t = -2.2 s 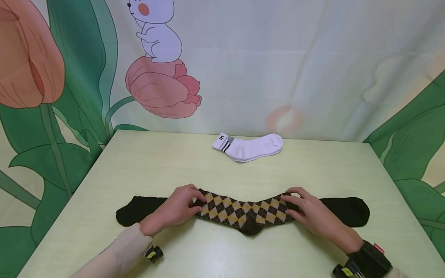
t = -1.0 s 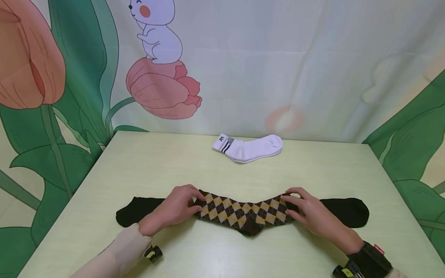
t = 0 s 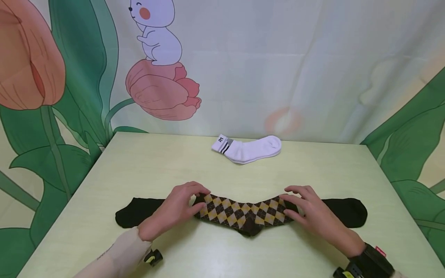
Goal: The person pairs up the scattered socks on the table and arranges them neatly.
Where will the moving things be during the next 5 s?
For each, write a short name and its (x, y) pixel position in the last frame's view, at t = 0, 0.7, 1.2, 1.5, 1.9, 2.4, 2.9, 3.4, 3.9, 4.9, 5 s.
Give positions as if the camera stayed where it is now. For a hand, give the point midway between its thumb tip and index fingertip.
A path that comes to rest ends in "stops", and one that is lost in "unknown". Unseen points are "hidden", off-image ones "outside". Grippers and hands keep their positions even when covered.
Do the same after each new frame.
brown and yellow argyle socks: (245, 215) (245, 215) (244, 215) (244, 215) (244, 215) (244, 215) (245, 211) (245, 206) (245, 198) (244, 183) (243, 181)
left hand: (205, 193) (211, 203) (210, 206) (209, 208) (209, 209) (208, 210) (208, 206) (208, 201) (210, 193) (208, 178) (208, 177)
right hand: (271, 198) (266, 205) (267, 208) (267, 209) unknown

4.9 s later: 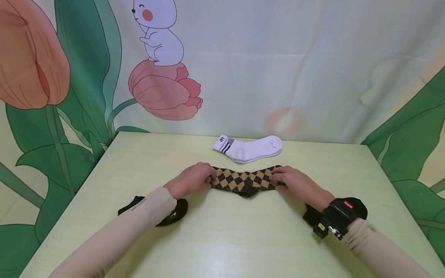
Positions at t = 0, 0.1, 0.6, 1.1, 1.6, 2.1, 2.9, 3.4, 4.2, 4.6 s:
brown and yellow argyle socks: (245, 182) (244, 181) (244, 175) (245, 172) (245, 170) (244, 169) stops
left hand: (209, 177) (209, 177) (210, 172) (210, 169) (210, 167) (210, 166) (211, 167) (212, 165) (202, 162) (194, 164)
right hand: (263, 179) (263, 177) (262, 173) (262, 170) (262, 168) (261, 167) (261, 167) (258, 165) (250, 165) (245, 166)

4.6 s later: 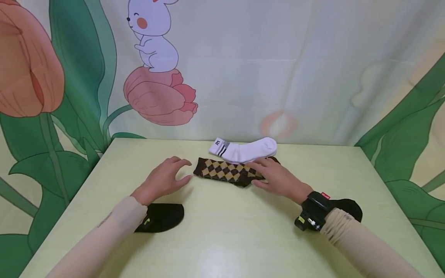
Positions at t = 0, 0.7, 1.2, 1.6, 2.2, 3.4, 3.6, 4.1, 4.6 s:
left hand: (190, 168) (178, 170) (169, 173) (163, 175) (151, 184) (141, 203) stops
right hand: (241, 170) (234, 172) (228, 174) (222, 176) (212, 180) (192, 191) (189, 193) (179, 200) (173, 208)

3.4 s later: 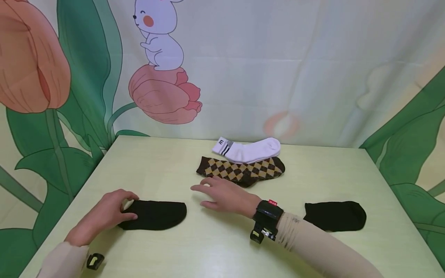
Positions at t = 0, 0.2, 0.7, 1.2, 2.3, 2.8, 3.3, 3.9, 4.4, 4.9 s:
black ankle sock: (153, 215) (153, 215) (153, 215) (153, 215) (153, 215) (153, 215) (153, 215) (158, 216) (165, 213) (171, 210)
left hand: (144, 201) (144, 201) (144, 202) (144, 202) (144, 203) (142, 203) (142, 204) (144, 204) (151, 203) (155, 200)
right hand: (195, 190) (192, 192) (182, 199) (176, 206) (177, 209) (178, 210) (180, 209) (184, 202) (190, 198) (196, 195)

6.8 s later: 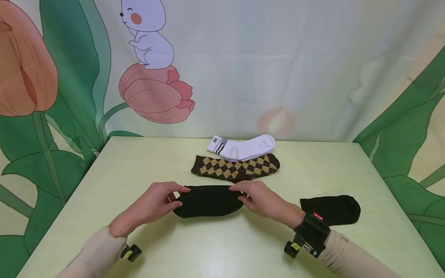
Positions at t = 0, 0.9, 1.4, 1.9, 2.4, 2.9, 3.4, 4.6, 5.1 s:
black ankle sock: (208, 201) (227, 202) (234, 205) (240, 208) (243, 210) stops
left hand: (185, 191) (202, 195) (208, 197) (214, 199) (217, 201) stops
right hand: (228, 187) (244, 188) (250, 191) (255, 193) (258, 195) (258, 197) stops

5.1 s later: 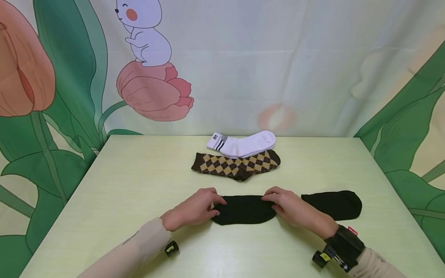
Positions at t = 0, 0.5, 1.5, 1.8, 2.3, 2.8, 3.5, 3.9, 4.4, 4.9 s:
left hand: (218, 201) (218, 201) (223, 195) (226, 192) (234, 192) (239, 192) (250, 188) (257, 187) (267, 185) (277, 184)

